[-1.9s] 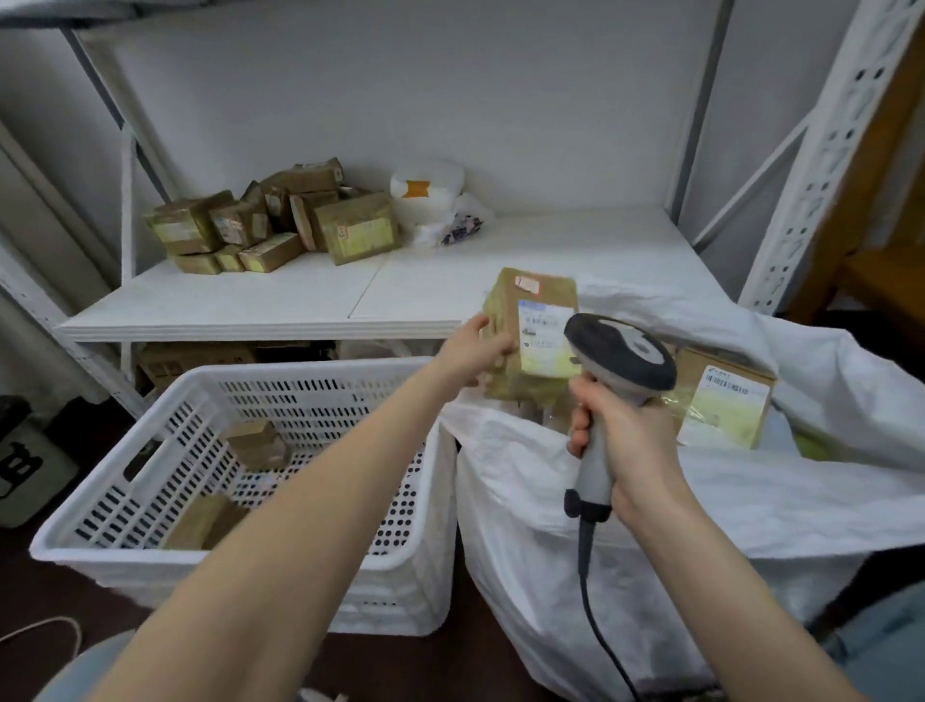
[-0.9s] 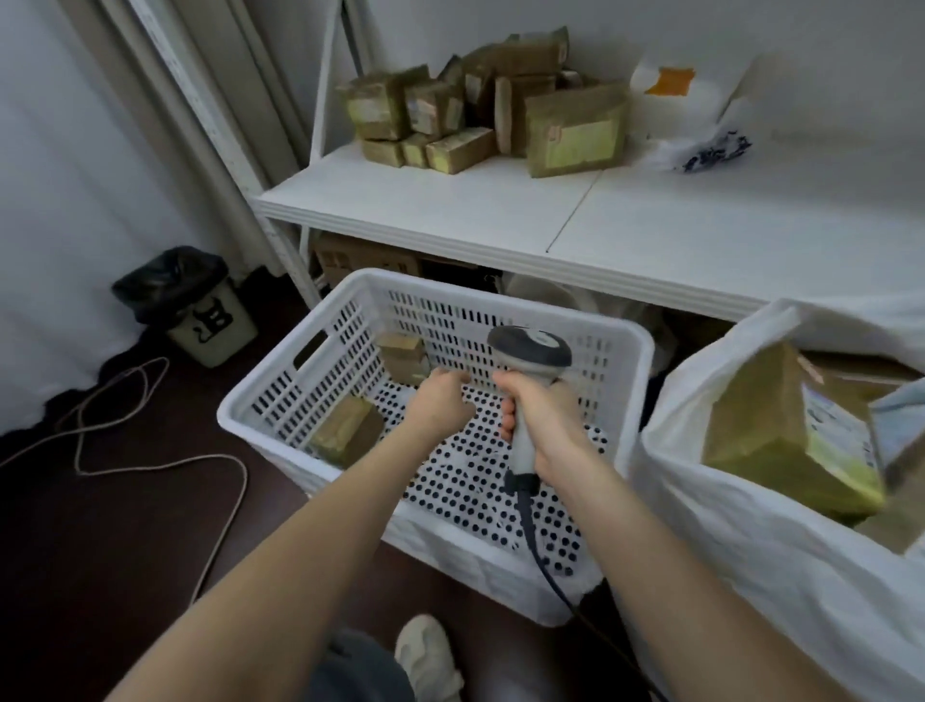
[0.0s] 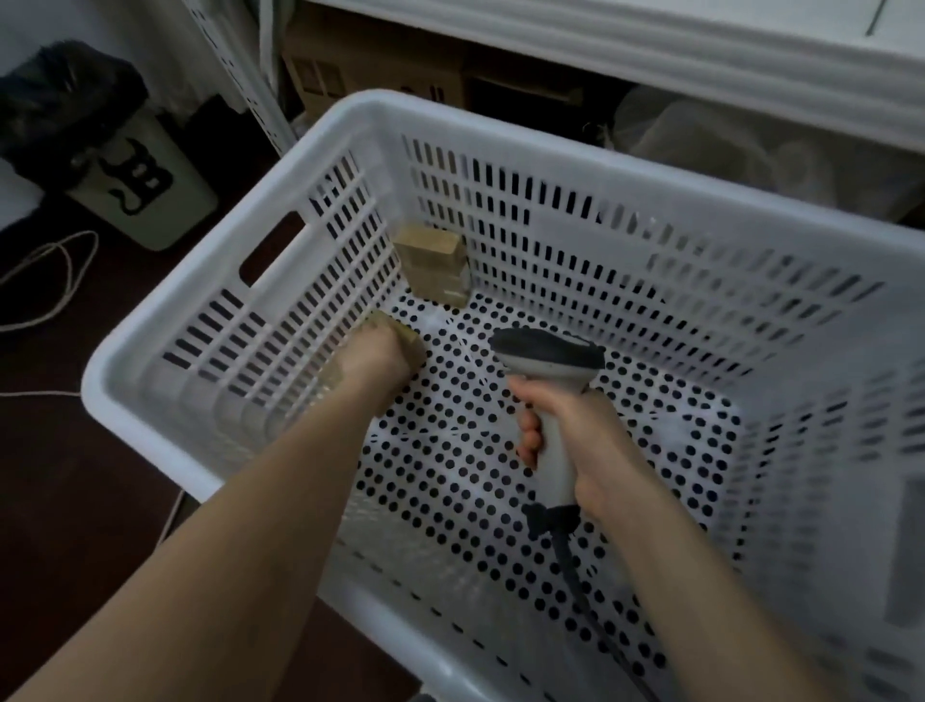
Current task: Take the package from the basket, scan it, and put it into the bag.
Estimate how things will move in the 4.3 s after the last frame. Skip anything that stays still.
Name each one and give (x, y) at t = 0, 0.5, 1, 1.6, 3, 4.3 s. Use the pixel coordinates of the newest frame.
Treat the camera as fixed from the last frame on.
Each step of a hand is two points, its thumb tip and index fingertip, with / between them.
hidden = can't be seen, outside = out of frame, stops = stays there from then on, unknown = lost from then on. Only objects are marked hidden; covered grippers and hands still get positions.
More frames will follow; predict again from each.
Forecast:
grey corded barcode scanner: (549, 388) (595, 379) hidden hidden hidden hidden
brown box with barcode label and small red sticker: (379, 347) (459, 365) outside hidden hidden hidden
left hand: (404, 365)/(389, 338) (458, 383)/(433, 326) (842, 397)/outside unknown
right hand: (500, 388)/(504, 396) (543, 378)/(544, 387) unknown

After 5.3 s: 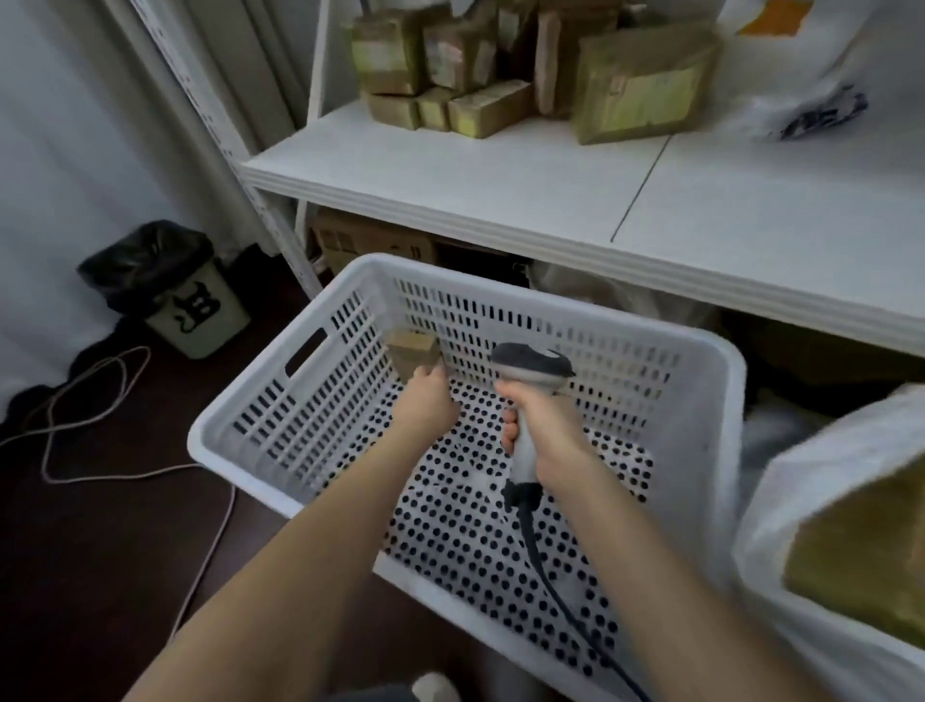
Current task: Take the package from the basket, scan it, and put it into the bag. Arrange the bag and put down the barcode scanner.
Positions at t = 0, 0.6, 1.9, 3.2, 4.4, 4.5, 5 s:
flat brown box with 010 label: (413, 353) (412, 358) outside outside outside outside outside
left hand: (454, 403)/(446, 370) (427, 369)/(425, 341) outside outside outside outside outside

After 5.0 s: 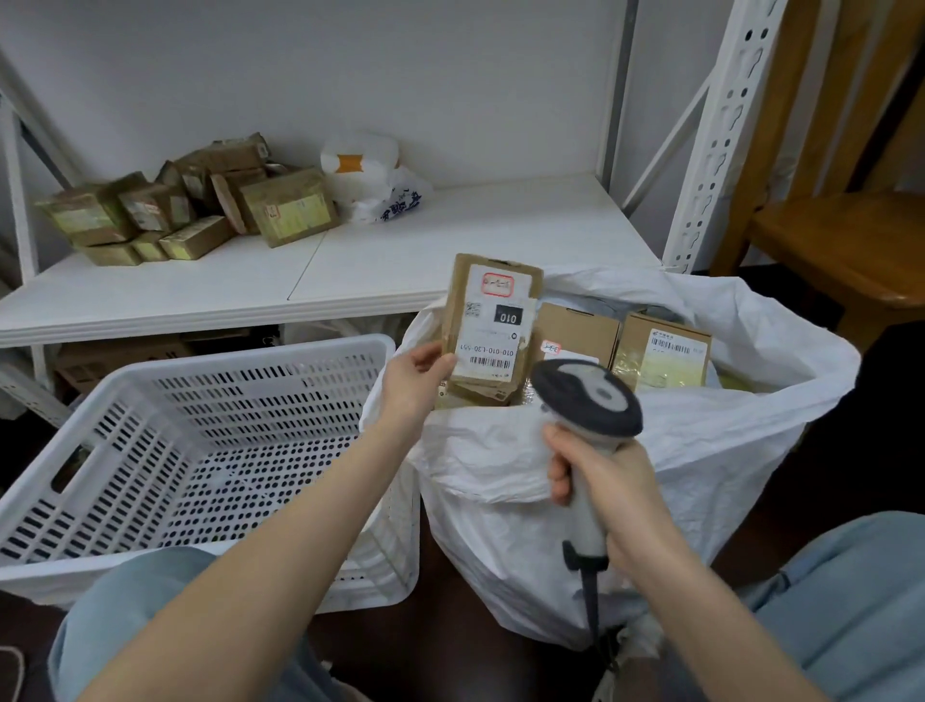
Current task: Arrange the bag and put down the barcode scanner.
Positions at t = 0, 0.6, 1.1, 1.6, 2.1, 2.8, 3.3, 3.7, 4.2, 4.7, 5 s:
grey corded barcode scanner: (587, 427) (596, 360) (372, 389) (331, 412) (387, 379) (711, 386) (781, 278) (650, 354) (612, 349) (620, 352) (607, 328)
large white woven bag: (614, 449) (614, 449) (614, 449) (614, 449) (614, 449) (605, 468) (620, 464) (574, 451) (583, 446) (581, 442) (600, 429)
flat brown box with 010 label: (490, 329) (577, 384) (577, 384) (577, 384) (577, 384) (577, 384) hidden hidden hidden hidden hidden
left hand: (449, 358)/(450, 347) (524, 341)/(525, 344) (289, 387)/(273, 371) (282, 417)/(273, 401) (331, 361)/(326, 344) (567, 402)/(560, 406) (621, 328)/(619, 319) (568, 347)/(571, 339) (556, 341)/(522, 352) (491, 351)/(485, 360) (543, 308)/(543, 315)
right hand: (539, 433)/(545, 447) (557, 355)/(561, 368) (340, 393)/(345, 406) (302, 420)/(309, 428) (360, 387)/(366, 402) (662, 389)/(667, 398) (707, 294)/(729, 288) (617, 388)/(620, 377) (567, 366)/(578, 348) (578, 374)/(587, 373) (556, 348)/(572, 331)

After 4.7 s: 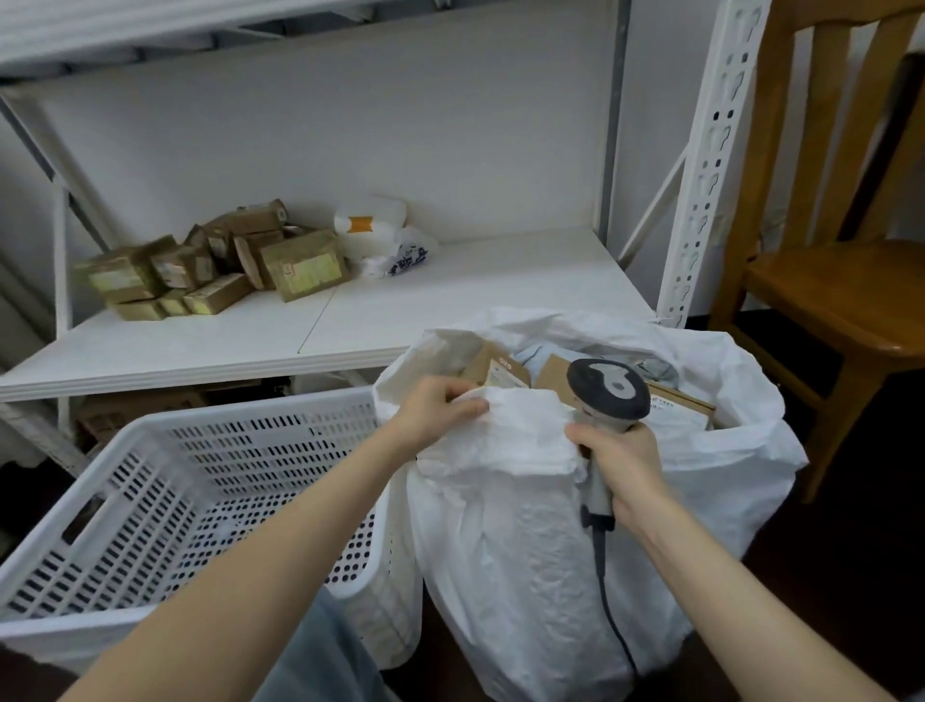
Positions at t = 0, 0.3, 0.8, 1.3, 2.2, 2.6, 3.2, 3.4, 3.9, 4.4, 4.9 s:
grey corded barcode scanner: (606, 410) (592, 387) (592, 391) (679, 335) (663, 329) (645, 313) (649, 331) (616, 315) (601, 320) (574, 331) (581, 355)
large white woven bag: (571, 499) (584, 492) (581, 498) (578, 493) (562, 517) (589, 518) (592, 530) (593, 514) stops
left hand: (484, 408)/(478, 416) (530, 369)/(530, 376) (537, 426)/(537, 426) (540, 364)/(528, 374) (580, 350)/(570, 349) (599, 300)/(594, 301) (541, 321)/(530, 317) (559, 302)/(567, 299) (480, 347)/(466, 361) (426, 406)/(421, 413) (385, 379)/(378, 381)
right hand: (567, 431)/(575, 430) (543, 406)/(559, 389) (550, 414)/(564, 399) (639, 344)/(650, 338) (627, 336)/(636, 332) (609, 335)/(622, 323) (612, 352)/(634, 331) (575, 333)/(597, 320) (561, 346)/(577, 331) (539, 361)/(547, 350) (545, 379)/(553, 374)

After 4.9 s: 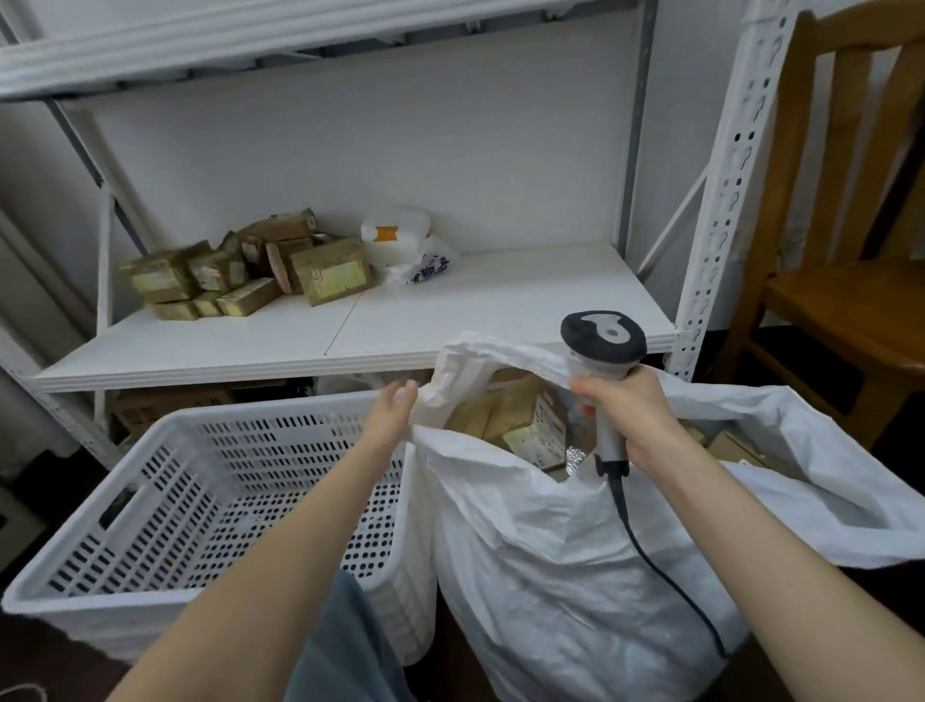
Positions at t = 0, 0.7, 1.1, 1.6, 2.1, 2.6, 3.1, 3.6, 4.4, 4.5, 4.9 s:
grey corded barcode scanner: (604, 362) (651, 419) (683, 467) (677, 408) (692, 406) (673, 447) (752, 430) (792, 417) (809, 383) (813, 380) (727, 362)
large white woven bag: (614, 528) (619, 521) (611, 523) (614, 513) (603, 481) (590, 496) (599, 493) (600, 481) (594, 441) (571, 442) (569, 458)
left hand: (414, 381)/(405, 383) (441, 323)/(434, 314) (399, 349)/(400, 341) (581, 457)/(579, 435) (506, 362)/(512, 380) (498, 391)/(506, 392) (576, 400)/(573, 399) (579, 420)/(568, 430) (682, 366)/(698, 314) (671, 365)/(672, 351) (662, 362)/(685, 365)
right hand: (569, 384)/(577, 379) (602, 445)/(612, 418) (634, 480)/(638, 462) (628, 424)/(634, 410) (651, 429)/(664, 417) (633, 457)/(645, 442) (704, 436)/(724, 423) (757, 431)/(778, 419) (753, 399)/(763, 369) (753, 398)/(767, 368) (681, 358)/(686, 357)

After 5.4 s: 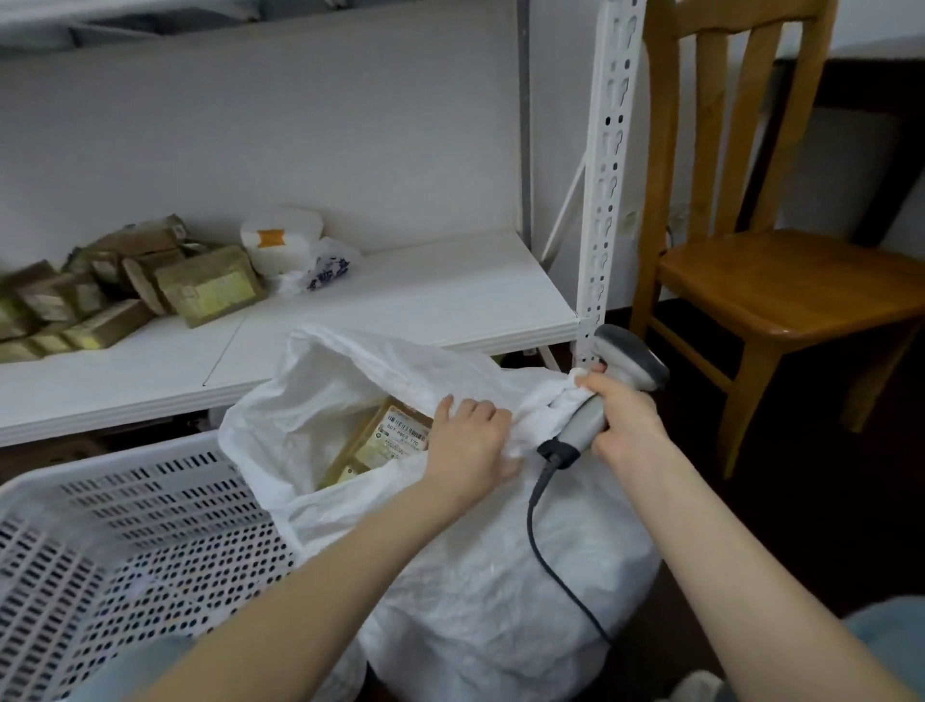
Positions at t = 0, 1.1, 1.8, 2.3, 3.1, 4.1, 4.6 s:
grey corded barcode scanner: (610, 382) (566, 397) (583, 413) (564, 417) (554, 409) (506, 395) (566, 402)
large white woven bag: (462, 521) (492, 535) (495, 536) (493, 550) (496, 543) (476, 517) (490, 525)
left hand: (518, 455)/(499, 414) (528, 416)/(524, 401) (466, 423)/(468, 421) (513, 474)/(518, 418) (452, 406)/(458, 413) (461, 486)/(427, 353) (471, 432)/(460, 416)
right hand: (570, 379)/(582, 371) (517, 409)/(526, 398) (540, 426)/(553, 410) (515, 428)/(531, 418) (508, 416)/(527, 411) (467, 409)/(465, 392) (527, 409)/(528, 402)

